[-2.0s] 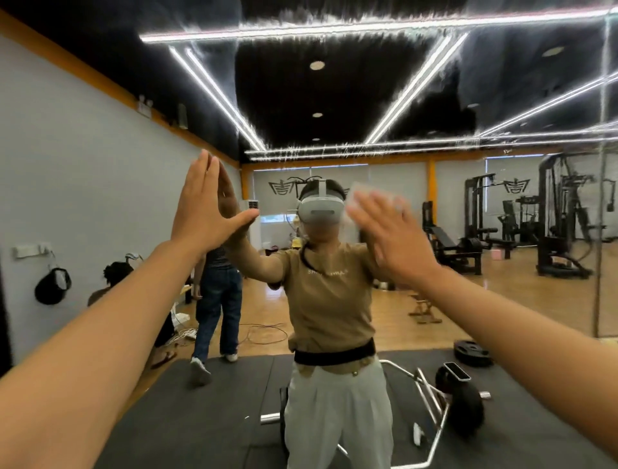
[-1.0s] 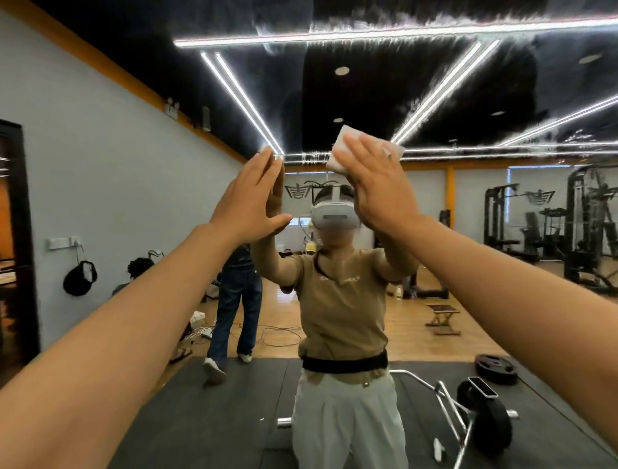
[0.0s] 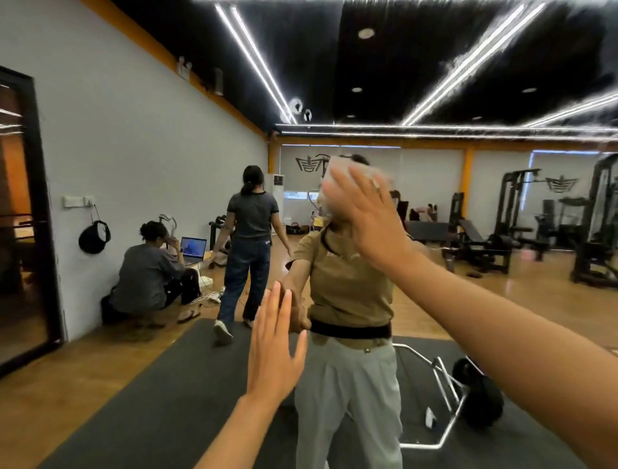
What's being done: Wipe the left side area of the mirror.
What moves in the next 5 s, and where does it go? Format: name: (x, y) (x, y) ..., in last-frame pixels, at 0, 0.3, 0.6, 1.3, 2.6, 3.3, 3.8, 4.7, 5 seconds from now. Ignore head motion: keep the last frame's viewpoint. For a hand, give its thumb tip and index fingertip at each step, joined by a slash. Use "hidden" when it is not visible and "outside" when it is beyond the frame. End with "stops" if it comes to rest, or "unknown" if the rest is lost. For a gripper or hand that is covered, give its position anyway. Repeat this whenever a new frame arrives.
folded white cleaning wipe: (351, 184) (352, 402) (390, 247) (423, 375) (566, 247) (554, 244) outside outside (412, 330)
left hand: (306, 329)/(285, 287) (305, 332)/(284, 290) (312, 331)/(282, 289) (321, 324)/(284, 289) (326, 324)/(285, 288) (338, 325)/(286, 289) (336, 328)/(284, 290) (332, 326)/(281, 293) (330, 328)/(282, 294)
right hand: (358, 212)/(330, 178) (369, 426)/(334, 409) (396, 270)/(371, 243) (441, 394)/(400, 372) (546, 263)/(553, 230) (540, 264)/(537, 233) outside/(493, 459) outside (409, 350)/(398, 320)

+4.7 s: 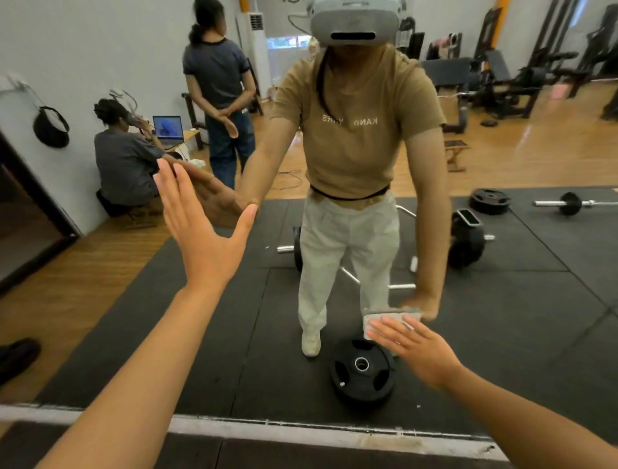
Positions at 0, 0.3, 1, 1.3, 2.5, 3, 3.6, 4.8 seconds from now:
folded white cleaning wipe: (391, 327) (348, 195) (268, 259) (240, 114) (310, 338) (355, 295) (457, 254) (428, 363)
left hand: (251, 200)/(172, 166) (248, 202)/(173, 166) (207, 224)/(179, 175) (186, 223)/(177, 177) (256, 324)/(223, 306) (271, 327)/(223, 305) (276, 327)/(221, 302) (278, 323)/(223, 307)
right hand: (410, 344)/(370, 323) (346, 219)/(328, 184) (285, 274)/(242, 252) (243, 146)/(214, 99) (317, 350)/(295, 339) (357, 302)/(335, 295) (446, 261)/(438, 246) (422, 369)/(415, 357)

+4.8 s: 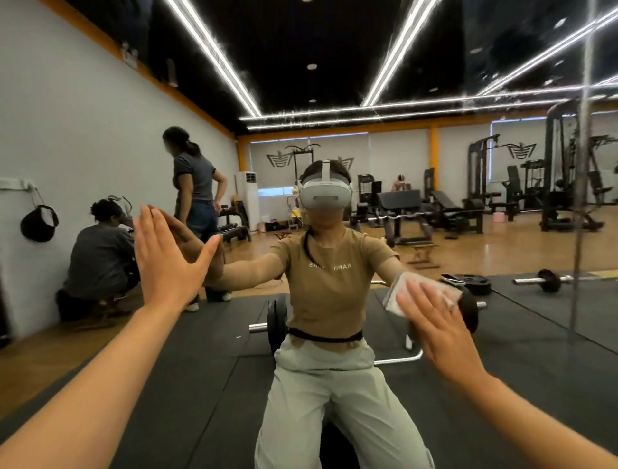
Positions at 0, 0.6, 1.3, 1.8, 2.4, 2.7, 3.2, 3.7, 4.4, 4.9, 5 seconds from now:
folded white cleaning wipe: (422, 299) (421, 175) (374, 212) (327, 387) (256, 275) (252, 381) (227, 252) (287, 313) (371, 382) (416, 318) (420, 386)
left hand: (217, 235)/(148, 206) (218, 235)/(149, 207) (215, 232)/(147, 208) (211, 240)/(149, 207) (192, 250)/(151, 207) (181, 258)/(153, 212) (177, 261)/(153, 215) (191, 262)/(153, 214) (206, 264)/(153, 215) (205, 265)/(155, 216) (203, 272)/(159, 229)
right hand: (419, 321)/(402, 286) (412, 201)/(407, 165) (369, 234)/(356, 201) (349, 408)/(308, 390) (264, 301)/(232, 272) (273, 400)/(237, 386) (234, 275)/(204, 245) (303, 331)/(265, 311) (395, 401)/(348, 377) (413, 345)/(399, 304) (429, 422)/(397, 375)

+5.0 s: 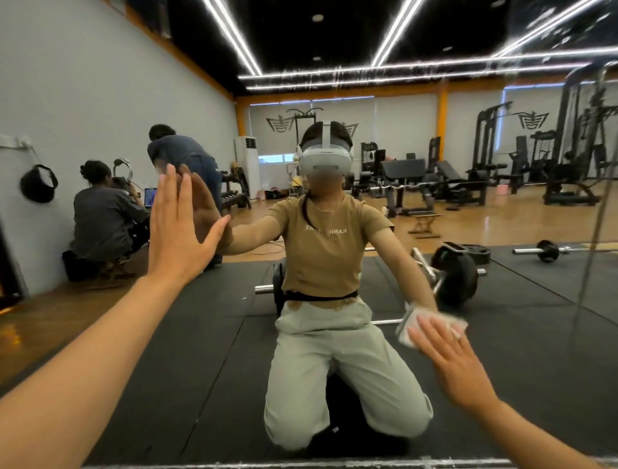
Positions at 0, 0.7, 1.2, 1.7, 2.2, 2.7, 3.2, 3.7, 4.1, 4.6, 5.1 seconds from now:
folded white cleaning wipe: (433, 330) (428, 285) (394, 343) (344, 417) (337, 227) (299, 397) (277, 358) (293, 367) (278, 450) (329, 354) (337, 435)
left hand: (226, 218)/(182, 173) (284, 352)/(254, 312) (283, 352)/(254, 315) (276, 356)/(254, 315) (240, 358)/(249, 321) (236, 351)/(246, 320) (234, 351)/(244, 321) (242, 354)/(246, 320) (248, 354)/(247, 321) (257, 352)/(247, 321) (262, 352)/(247, 323)
right hand: (438, 361)/(411, 319) (422, 311)/(414, 278) (398, 358)/(376, 330) (365, 432)/(325, 413) (337, 247)/(327, 216) (320, 411)/(279, 397) (282, 374)/(259, 351) (306, 384)/(279, 359) (298, 468)/(259, 444) (327, 373)/(322, 347) (346, 457)/(329, 420)

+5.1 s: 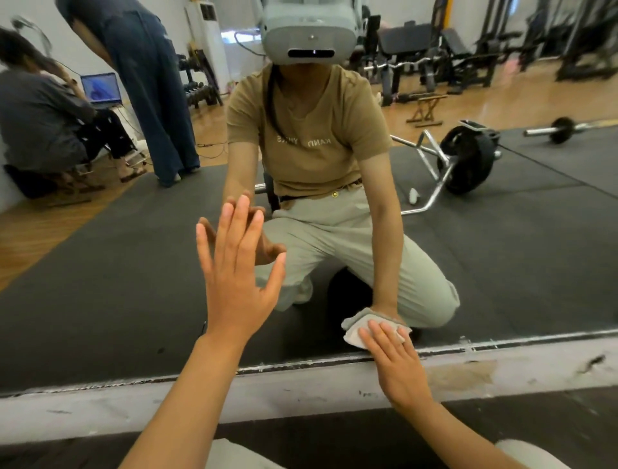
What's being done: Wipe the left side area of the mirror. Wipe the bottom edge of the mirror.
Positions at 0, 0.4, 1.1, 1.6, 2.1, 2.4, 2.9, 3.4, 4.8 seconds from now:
folded white cleaning wipe: (375, 332) (433, 263) (493, 197) (474, 328) (380, 223) (496, 215) (486, 183) (491, 182) hidden
left hand: (280, 248)/(252, 208) (283, 249)/(254, 207) (285, 251)/(258, 208) (288, 256)/(258, 209) (286, 258)/(256, 207) (288, 257)/(257, 208) (289, 268)/(266, 217) (293, 288)/(273, 243) unknown
right hand: (384, 351)/(366, 318) (413, 277)/(446, 250) (469, 210)/(505, 184) (457, 326)/(496, 326) (393, 238)/(361, 214) (484, 230)/(483, 199) (476, 203)/(479, 171) (528, 203)/(495, 177) unknown

